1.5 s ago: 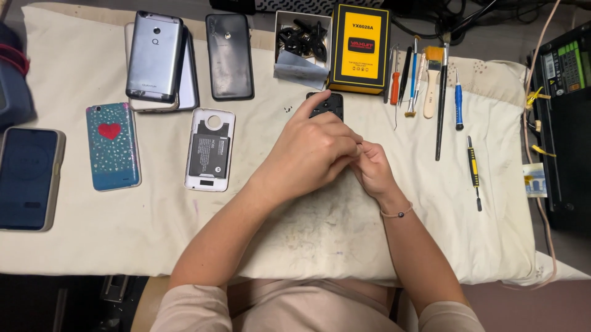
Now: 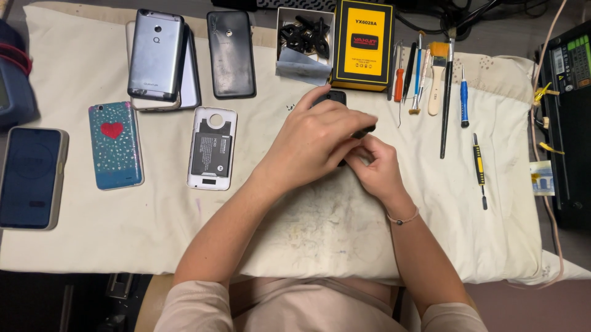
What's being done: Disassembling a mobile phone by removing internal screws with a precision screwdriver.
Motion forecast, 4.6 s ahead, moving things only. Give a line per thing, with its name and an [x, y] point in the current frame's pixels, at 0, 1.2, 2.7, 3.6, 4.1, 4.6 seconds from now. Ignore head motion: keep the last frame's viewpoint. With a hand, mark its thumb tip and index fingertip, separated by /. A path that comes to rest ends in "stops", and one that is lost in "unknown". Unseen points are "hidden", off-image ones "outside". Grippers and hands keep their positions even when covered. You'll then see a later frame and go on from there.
black and yellow precision screwdriver: [363, 133] [391, 126] [338, 145] hidden hidden hidden
left hand: [357, 139]/[372, 122] [277, 106]/[283, 100] [342, 132]/[350, 122] [343, 166]/[347, 145] [346, 145]/[340, 154] [340, 160]/[350, 153]
right hand: [345, 156]/[348, 146] [366, 133]/[373, 125] [325, 155]/[329, 152] [330, 150]/[337, 147] [330, 148]/[339, 157] [322, 156]/[324, 146]

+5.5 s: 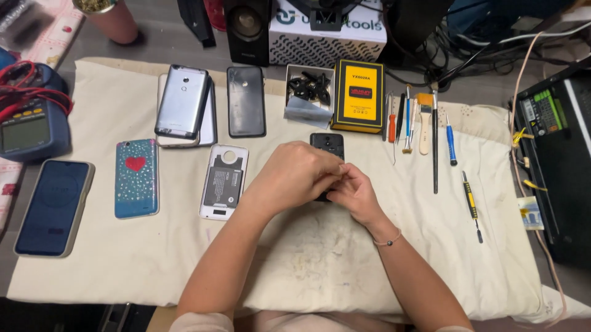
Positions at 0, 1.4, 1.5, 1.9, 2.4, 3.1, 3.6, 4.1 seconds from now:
left hand: [331, 179]/[341, 176] [327, 180]/[335, 174] [330, 183]/[337, 177] [335, 186]/[345, 180] [331, 183]/[338, 181] [329, 187]/[333, 186] stops
right hand: [324, 196]/[331, 176] [327, 187]/[325, 175] [316, 200]/[325, 179] [327, 196]/[327, 177] [322, 199]/[327, 179] [328, 190]/[322, 188] stops

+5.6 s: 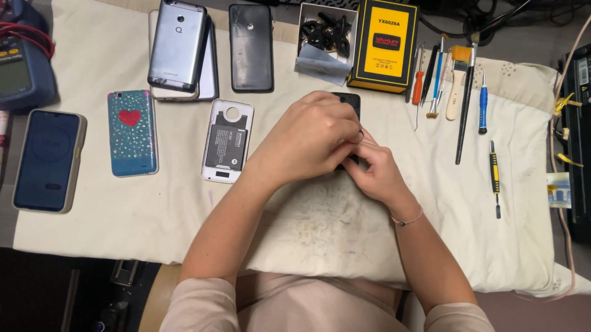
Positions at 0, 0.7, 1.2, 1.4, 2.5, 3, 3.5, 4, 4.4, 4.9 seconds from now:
black and yellow precision screwdriver: [356, 138] [364, 127] [363, 129] [358, 134] [347, 155] [343, 153] [342, 156] hidden hidden hidden
left hand: [352, 142]/[351, 145] [337, 115]/[345, 106] [275, 68]/[278, 67] [288, 73]/[290, 74] [348, 152]/[335, 141] [354, 142]/[341, 115] [350, 153]/[341, 124] [351, 159]/[345, 129] [357, 159]/[346, 133] [362, 167]/[361, 164]
right hand: [339, 158]/[336, 152] [350, 149]/[350, 137] [347, 149]/[347, 139] [344, 153]/[346, 141] [336, 158]/[340, 158] [345, 150]/[331, 145] [342, 151]/[335, 148] [334, 159]/[340, 151] [343, 157]/[329, 148] [344, 160]/[327, 151]

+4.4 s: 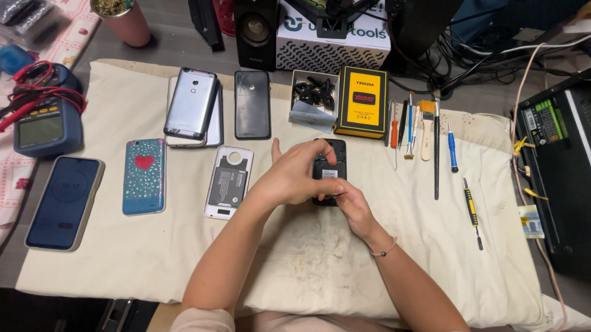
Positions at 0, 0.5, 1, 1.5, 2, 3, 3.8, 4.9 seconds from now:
black and yellow precision screwdriver: hidden hidden hidden hidden [333, 193] [338, 186] [337, 184] [336, 180]
left hand: [343, 191]/[332, 169] [347, 197]/[346, 195] [341, 191]/[339, 190] [345, 193]/[344, 190] [344, 183]/[342, 182] [341, 193]/[347, 184] [338, 189]/[349, 161] [334, 186]/[349, 164]
right hand: [333, 192]/[320, 184] [334, 194]/[318, 186] [333, 191]/[322, 183] [322, 199]/[324, 194] [322, 203]/[326, 187] [325, 195]/[326, 191] [323, 197]/[327, 185] [326, 196]/[333, 167]

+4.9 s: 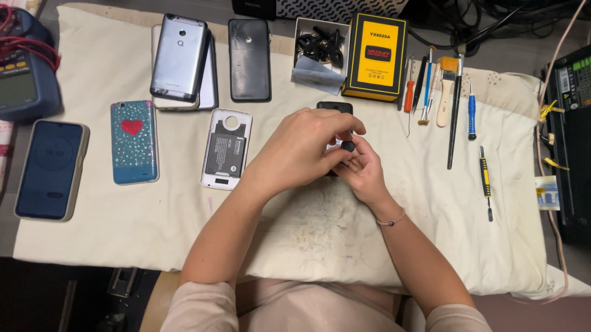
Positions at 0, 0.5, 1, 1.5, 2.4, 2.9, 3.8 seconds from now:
black and yellow precision screwdriver: [344, 148] [352, 141] [356, 138] [359, 137] [384, 136] [387, 133] [372, 140]
left hand: [343, 155]/[361, 131] [350, 149]/[365, 120] [317, 139]/[323, 123] [313, 136]/[317, 123] [334, 151]/[336, 146] [295, 117]/[301, 111] [316, 185]/[324, 117]
right hand: [332, 165]/[340, 134] [337, 161]/[339, 147] [337, 156]/[342, 143] [339, 154]/[344, 143] [363, 137]/[371, 133] [366, 135]/[376, 130] [350, 159]/[366, 139]

